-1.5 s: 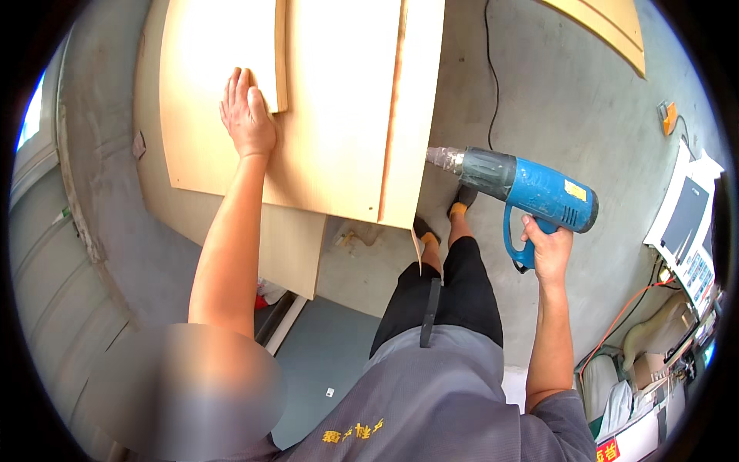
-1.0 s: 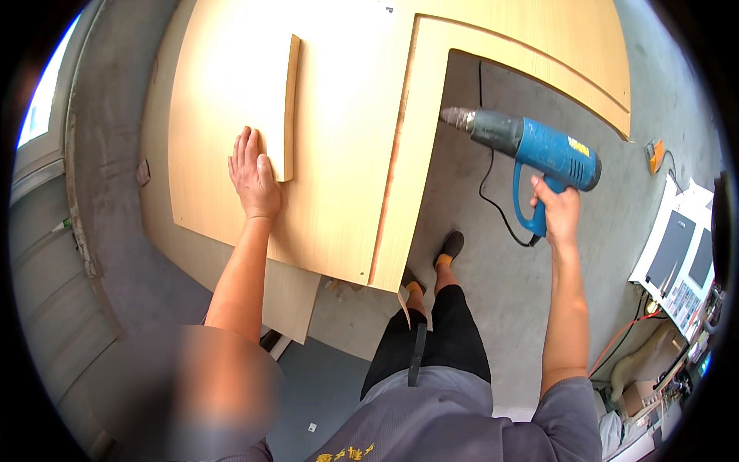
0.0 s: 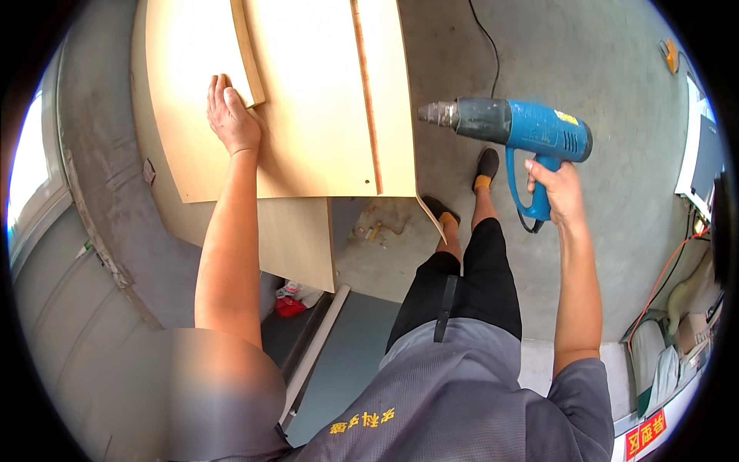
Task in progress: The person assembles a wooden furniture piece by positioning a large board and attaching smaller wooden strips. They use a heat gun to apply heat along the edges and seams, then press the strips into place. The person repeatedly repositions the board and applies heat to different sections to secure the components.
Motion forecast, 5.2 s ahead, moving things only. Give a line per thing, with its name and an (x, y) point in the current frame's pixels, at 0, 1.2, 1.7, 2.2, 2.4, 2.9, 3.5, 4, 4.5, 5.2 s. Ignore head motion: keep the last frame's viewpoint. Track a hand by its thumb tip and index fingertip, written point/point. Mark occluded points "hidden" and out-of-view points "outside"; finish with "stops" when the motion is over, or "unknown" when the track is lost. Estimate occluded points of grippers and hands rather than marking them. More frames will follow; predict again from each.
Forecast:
blue heat gun: (525, 127) outside outside (516, 89) (522, 165) (525, 154) outside (516, 13) (530, 177) (514, 63)
left hand: (226, 91)/(226, 75) (241, 99)/(231, 84) (242, 99)/(232, 82) unknown
right hand: (528, 163)/(533, 166) (534, 3)/(544, 10) (542, 16)/(551, 19) (556, 137)/(562, 134) (549, 194)/(556, 191) (528, 194)/(533, 193) (521, 29)/(530, 39) (545, 76)/(554, 77) (545, 209)/(550, 201) (520, 108)/(527, 119)

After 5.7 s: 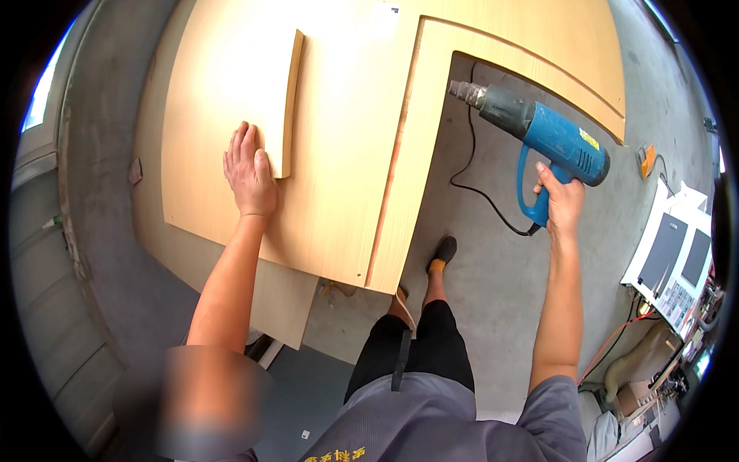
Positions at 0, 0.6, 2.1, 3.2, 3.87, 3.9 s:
blue heat gun: (547, 133) (515, 270) (641, 103) (607, 63) stops
long wooden block: (283, 103) (283, 103) (283, 103) (371, 154) (442, 193) (442, 194)
left hand: (257, 153)/(252, 129) (260, 140)/(256, 117) (266, 160)/(257, 135) (328, 232)/(334, 202) (307, 118)/(281, 84) (306, 117)/(281, 84)
right hand: (539, 166)/(544, 170) (513, 294)/(519, 291) (625, 148)/(637, 127) (366, 142)/(377, 114) (442, 152)/(427, 148) (442, 156)/(427, 152)

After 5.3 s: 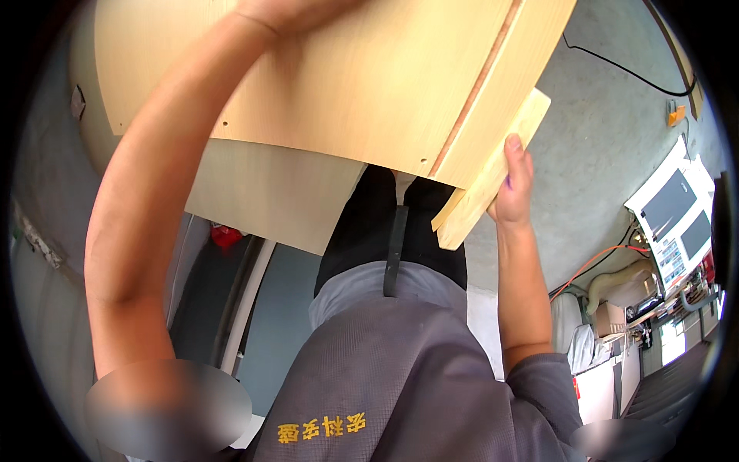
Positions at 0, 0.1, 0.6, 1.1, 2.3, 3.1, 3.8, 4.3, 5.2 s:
long wooden block: (494, 170) (494, 178) (499, 185) (479, 166) (410, 209) (434, 186) (528, 17) outside outside
left hand: outside outside outside outside outside outside (371, 13)/outside outside (425, 170)/(398, 120)
right hand: (515, 137)/(486, 120) (514, 141)/(487, 123) (513, 153)/(493, 139) (496, 139)/(471, 123) (425, 195)/(424, 172) (447, 153)/(437, 136) outside unknown

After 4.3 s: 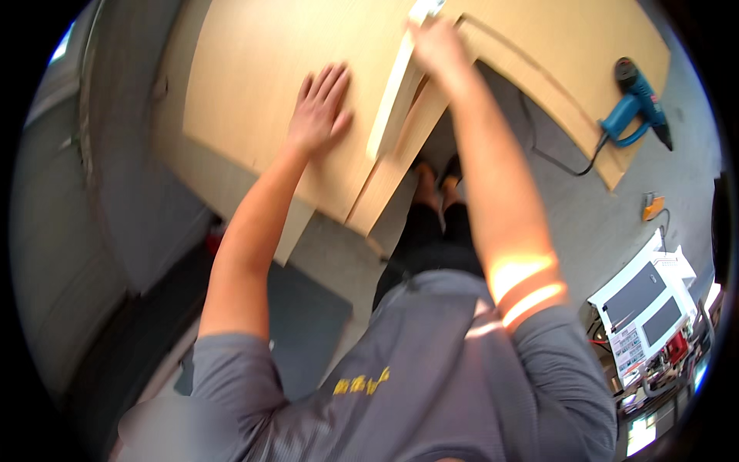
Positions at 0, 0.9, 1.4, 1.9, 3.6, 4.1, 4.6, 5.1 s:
blue heat gun: (640, 102) (640, 102) (640, 102) (640, 98) (633, 112) stops
long wooden block: (398, 81) (390, 61) stops
left hand: (349, 111)/(344, 72) (374, 229)/(360, 192) (370, 225)/(360, 190) (378, 223)/(353, 184) (401, 231)/(399, 178) (386, 227)/(369, 196) (375, 180)/(391, 173) (313, 42)/(310, 45)
right hand: (404, 27)/(425, 37) (488, 209)/(491, 199) (587, 172)/(589, 166) (617, 94)/(637, 106) unknown

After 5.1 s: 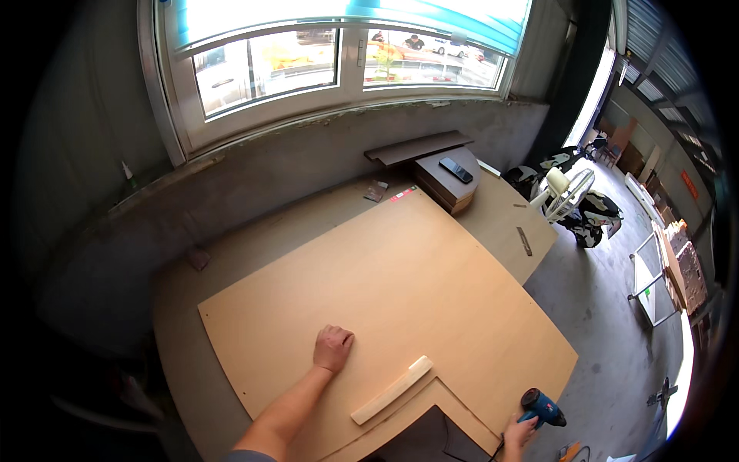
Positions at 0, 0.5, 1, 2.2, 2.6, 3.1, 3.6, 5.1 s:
blue heat gun: (543, 409) (556, 411) (502, 447) (460, 451) (468, 460) (452, 459) outside outside
left hand: (353, 339)/(349, 339) (352, 335)/(345, 338) (348, 332)/(344, 333) (357, 317)/(353, 297) (356, 316)/(352, 296) (356, 315)/(352, 297) (349, 311)/(346, 291) (345, 290)/(338, 272)
right hand: (516, 418)/(539, 415) (538, 417)/(551, 412) (498, 414)/(511, 405) outside outside outside outside outside

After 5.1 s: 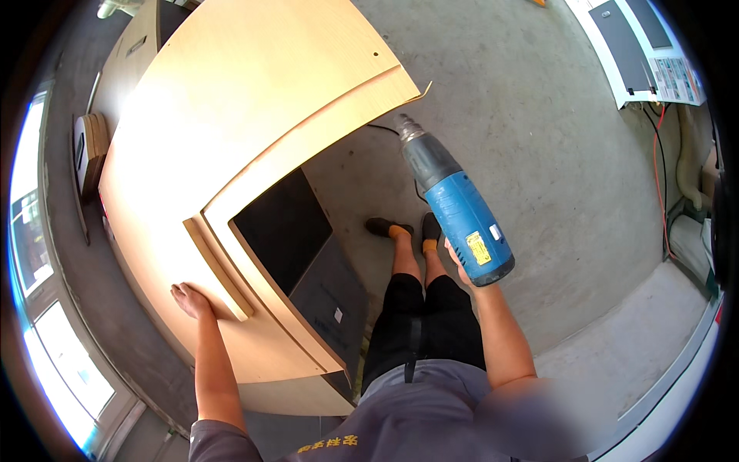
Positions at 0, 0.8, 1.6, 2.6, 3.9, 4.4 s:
blue heat gun: (457, 206) (455, 208) (459, 207) (453, 201) (508, 214) (494, 223)
left hand: (180, 284)/(173, 285) (180, 284)/(174, 285) (180, 283)/(173, 285) (180, 283)/(173, 284) (392, 112)/(422, 59) (401, 106)/(409, 83)
right hand: (453, 235)/(452, 233) (467, 233)/(462, 226) (468, 236)/(466, 232) (465, 227)/(460, 219) (487, 242)/(489, 242) (474, 256)/(476, 250)

